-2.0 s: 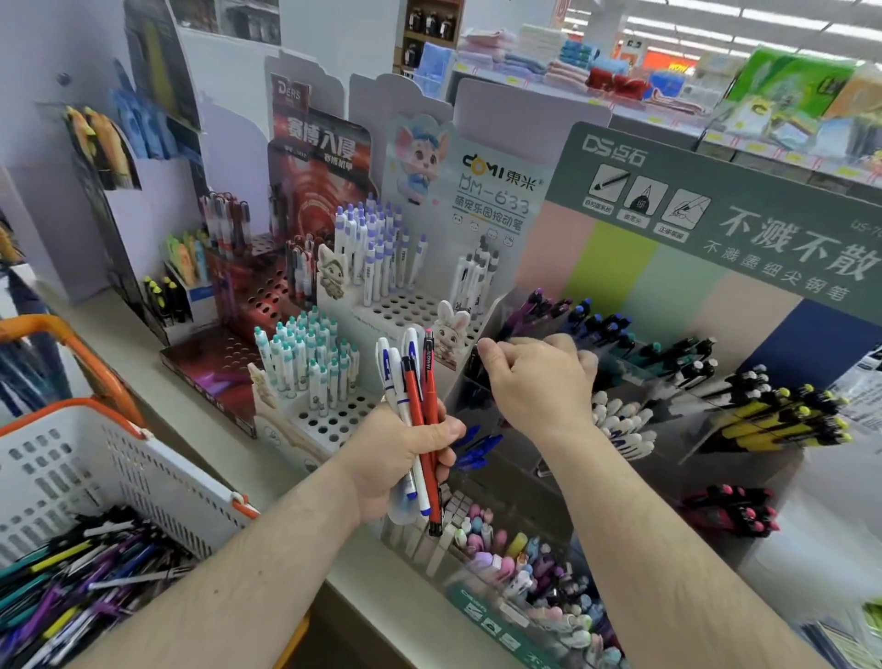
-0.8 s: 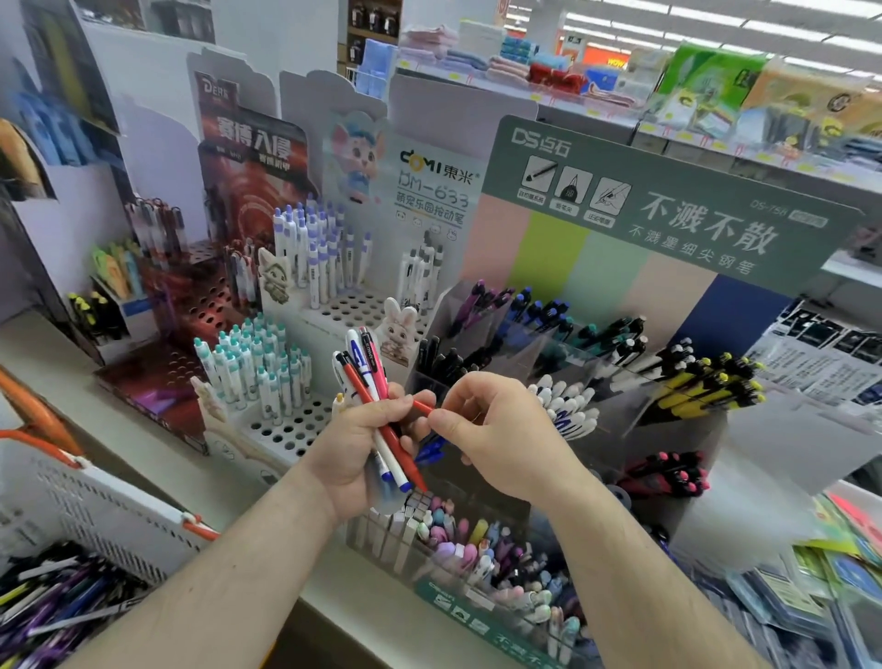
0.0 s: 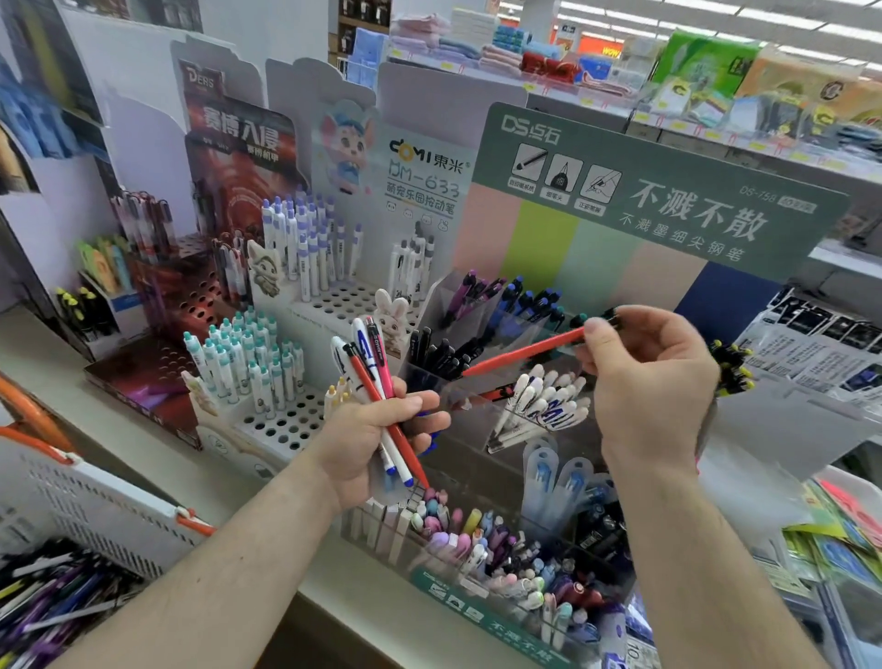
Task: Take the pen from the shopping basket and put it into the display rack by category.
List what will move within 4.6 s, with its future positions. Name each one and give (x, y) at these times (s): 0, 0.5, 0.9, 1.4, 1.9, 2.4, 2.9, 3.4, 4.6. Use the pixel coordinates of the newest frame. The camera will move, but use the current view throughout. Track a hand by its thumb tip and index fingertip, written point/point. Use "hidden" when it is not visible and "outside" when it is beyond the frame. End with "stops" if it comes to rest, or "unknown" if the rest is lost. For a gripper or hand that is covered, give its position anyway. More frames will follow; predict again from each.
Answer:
bunch of mostly white pens: (376, 400) (396, 412) (411, 422) (401, 414) (400, 401) (393, 400) (404, 407) (405, 405) (557, 437)
red pen: (531, 350) (486, 392) hidden hidden hidden hidden hidden hidden hidden
red pen: (387, 417) (409, 435) (426, 422) (488, 421) (511, 387) (535, 352) (474, 396) hidden hidden
pink pen with black grip: (384, 370) (411, 380) (413, 383) (415, 387) (400, 368) (401, 370) (428, 375) (500, 382) (665, 450)
blue pen in translucent case: hidden hidden hidden hidden (421, 476) (410, 470) (402, 457) (411, 428) (566, 453)
left hand: (421, 404)/(410, 391) (444, 407)/(428, 413) (465, 434)/(452, 436) (447, 408)/(456, 421) (447, 399)/(431, 385) (438, 398)/(428, 385) (451, 424)/(447, 413) (452, 403)/(459, 408) (610, 440)/(601, 450)
right hand: (592, 318)/(613, 312) (499, 357)/(500, 357) (433, 365)/(448, 366) (522, 353)/(526, 354) (572, 345)/(586, 354) (585, 323)/(586, 319) (493, 362)/(489, 366) (525, 339)/(542, 320) (690, 424)/(682, 415)

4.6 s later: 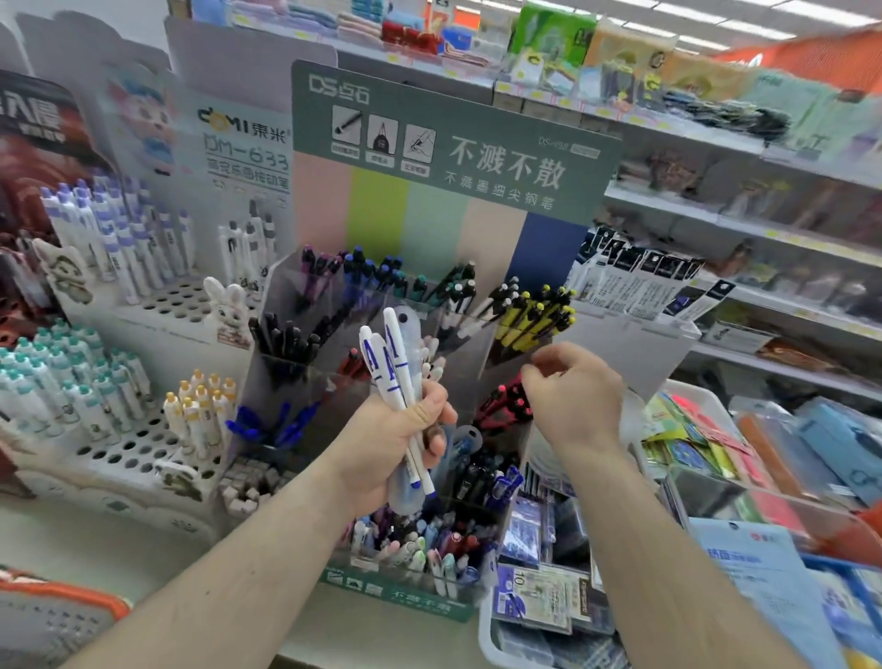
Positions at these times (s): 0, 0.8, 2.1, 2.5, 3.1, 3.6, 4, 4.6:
bunch of mostly white pens: (398, 400) (402, 420) (369, 410) (364, 412) (362, 415) (364, 416) (372, 417) (381, 413)
blue pen in translucent case: (408, 414) (409, 436) (444, 403) (469, 410) (437, 456) (442, 444) (437, 457) (432, 456)
left hand: (447, 392)/(442, 404) (452, 418)/(462, 429) (400, 457)/(376, 448) (392, 442)/(375, 444) (391, 444)/(379, 446) (392, 446)/(379, 451) (400, 446)/(387, 452) (415, 447)/(420, 439)
right hand: (530, 365)/(523, 359) (430, 355)/(429, 364) (493, 324)/(471, 344) (511, 341)/(495, 350) (450, 415)/(445, 425) (465, 388)/(460, 403) (447, 441)/(449, 455) (380, 403)/(395, 419)

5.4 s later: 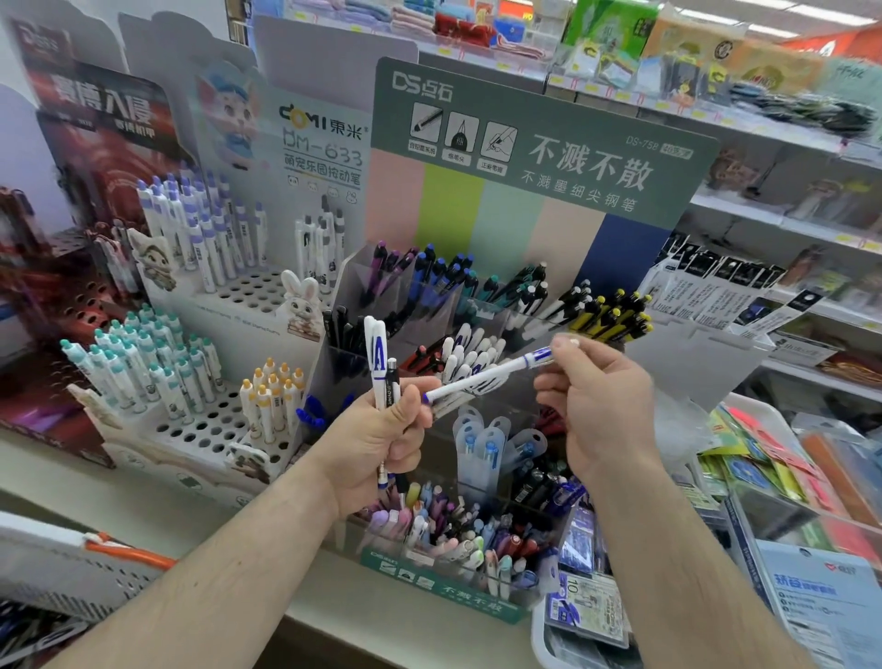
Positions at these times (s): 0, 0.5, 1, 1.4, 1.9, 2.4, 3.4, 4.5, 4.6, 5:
bunch of mostly white pens: (380, 386) (388, 385) (403, 398) (403, 403) (377, 367) (431, 358) (451, 390) hidden hidden hidden
white pen with blue markings: (493, 374) (487, 342) (466, 369) hidden hidden hidden hidden hidden hidden hidden
white pen with black grip: (394, 389) (401, 392) (418, 411) (430, 433) (488, 353) (620, 267) hidden hidden hidden hidden
white pen with blue markings: hidden hidden hidden hidden hidden hidden (463, 380) (492, 332) (474, 356) hidden
white pen with blue markings: hidden hidden hidden hidden hidden hidden (447, 390) (382, 393) (385, 392) (406, 386)
left hand: (428, 388)/(444, 392) (421, 390)/(438, 399) (435, 399)/(460, 395) (438, 410)/(466, 424) (424, 359)/(451, 358) (474, 369)/(495, 361) (486, 404)/(509, 414) (421, 387)/(451, 387) (425, 393)/(453, 391) (443, 406)/(460, 411)
right hand: (556, 340)/(547, 338) (517, 305)/(519, 286) (475, 326)/(475, 337) (442, 380)/(444, 373) (545, 339)/(545, 336) (673, 244)/(680, 238) (452, 321)/(455, 344) (524, 307)/(519, 302) (489, 315)/(484, 318) (444, 319)/(449, 324)

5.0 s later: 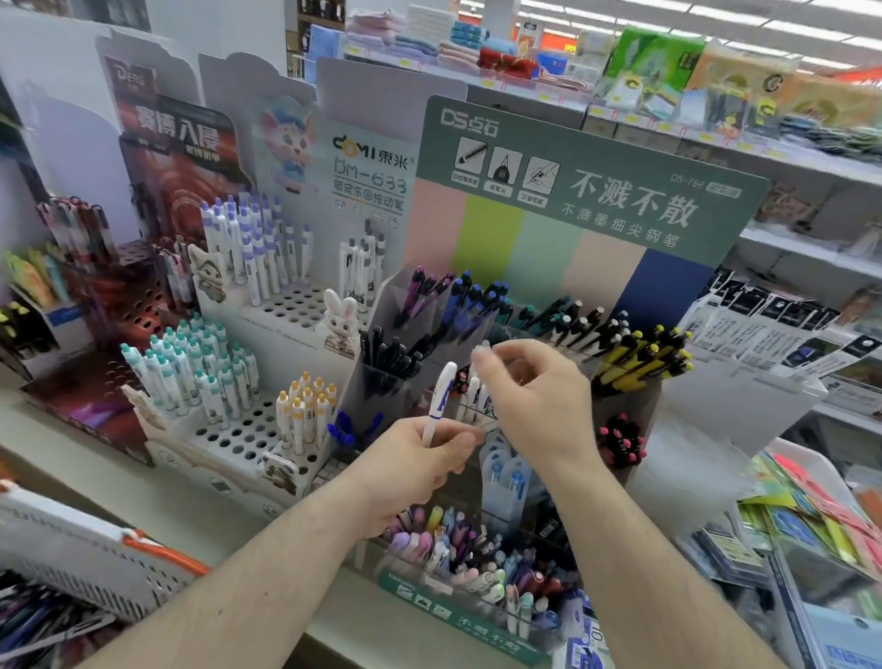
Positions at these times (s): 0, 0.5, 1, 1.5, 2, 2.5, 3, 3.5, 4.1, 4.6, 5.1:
white pen with blue markings: (437, 410) (520, 395) (552, 350) (483, 383) hidden hidden hidden hidden hidden hidden hidden
left hand: (473, 433)/(488, 439) (453, 414)/(478, 401) (465, 428)/(485, 392) (434, 454)/(445, 414) (234, 540)/(253, 502) outside outside outside outside outside outside
right hand: (479, 346)/(483, 350) (583, 366)/(591, 363) (590, 327)/(598, 313) (498, 351)/(500, 330) (228, 475)/(225, 485) (56, 617)/(76, 575) (18, 618)/(58, 522) (1, 619)/(62, 522) (12, 608)/(69, 522) (21, 598)/(73, 522) outside/(58, 525)

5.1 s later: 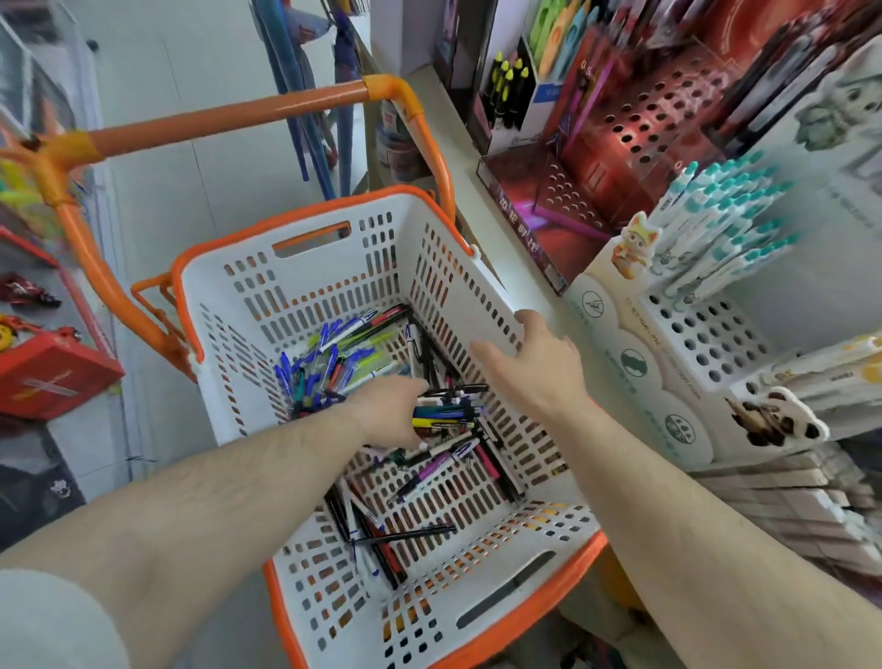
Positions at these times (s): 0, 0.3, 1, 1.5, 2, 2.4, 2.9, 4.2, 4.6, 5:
bunch of multicolored pens: (420, 411) (398, 364) (383, 367) (436, 358) (453, 370) (424, 353) (449, 359) outside outside outside
purple pen with black grip: hidden hidden (378, 310) (455, 318) (499, 332) (455, 320) (480, 326) outside outside outside
left hand: (420, 442)/(419, 410) (429, 384)/(418, 368) (411, 349)/(409, 337) (478, 400)/(481, 364) (495, 418)/(501, 396) (477, 393)/(468, 365) (490, 384)/(495, 368) outside outside outside
right hand: (480, 335)/(513, 315) (512, 339)/(514, 336) (451, 426)/(430, 426) (457, 367)/(428, 369) (472, 372)/(444, 377) (498, 358)/(447, 387) (479, 337)/(458, 353) outside unknown

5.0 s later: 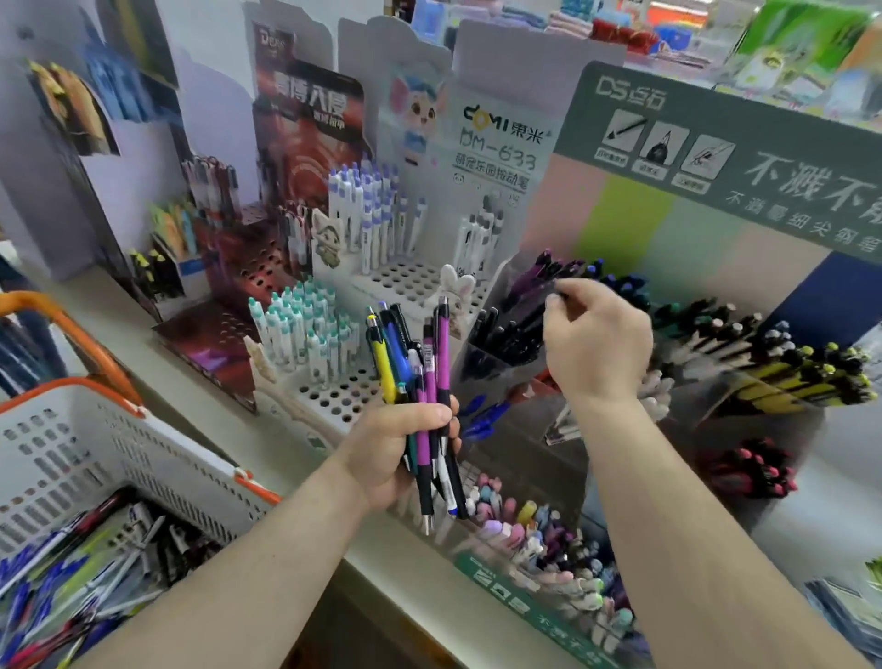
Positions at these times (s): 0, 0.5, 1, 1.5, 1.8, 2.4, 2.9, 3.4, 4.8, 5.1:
bunch of multicolored pens: (418, 403) (446, 404) (449, 397) (457, 376) (445, 350) (430, 356) (453, 394) (479, 403) (470, 355) (457, 348)
purple pen with black grip: (444, 372) (482, 392) (562, 372) (546, 339) (605, 221) (517, 275) hidden hidden hidden hidden
purple pen with black grip: hidden hidden (464, 381) (471, 381) (462, 360) (449, 373) (470, 402) (559, 421) (621, 214) (546, 266)
left hand: (455, 428)/(463, 412) (480, 436)/(483, 418) (488, 408)/(488, 379) (489, 360)/(481, 342) (477, 338)/(472, 322) (464, 355)/(464, 331) (488, 385)/(496, 389) (519, 391)/(508, 378) (503, 347)/(500, 325) (491, 348)/(488, 326)
right hand: (558, 291)/(552, 283) (467, 320)/(487, 330) (616, 344)/(632, 342) (610, 333)/(616, 322) (661, 199)/(679, 175) (535, 231)/(518, 229) (477, 339)/(472, 339) (599, 366)/(602, 370) (676, 183)/(686, 192) (572, 231)/(566, 234)

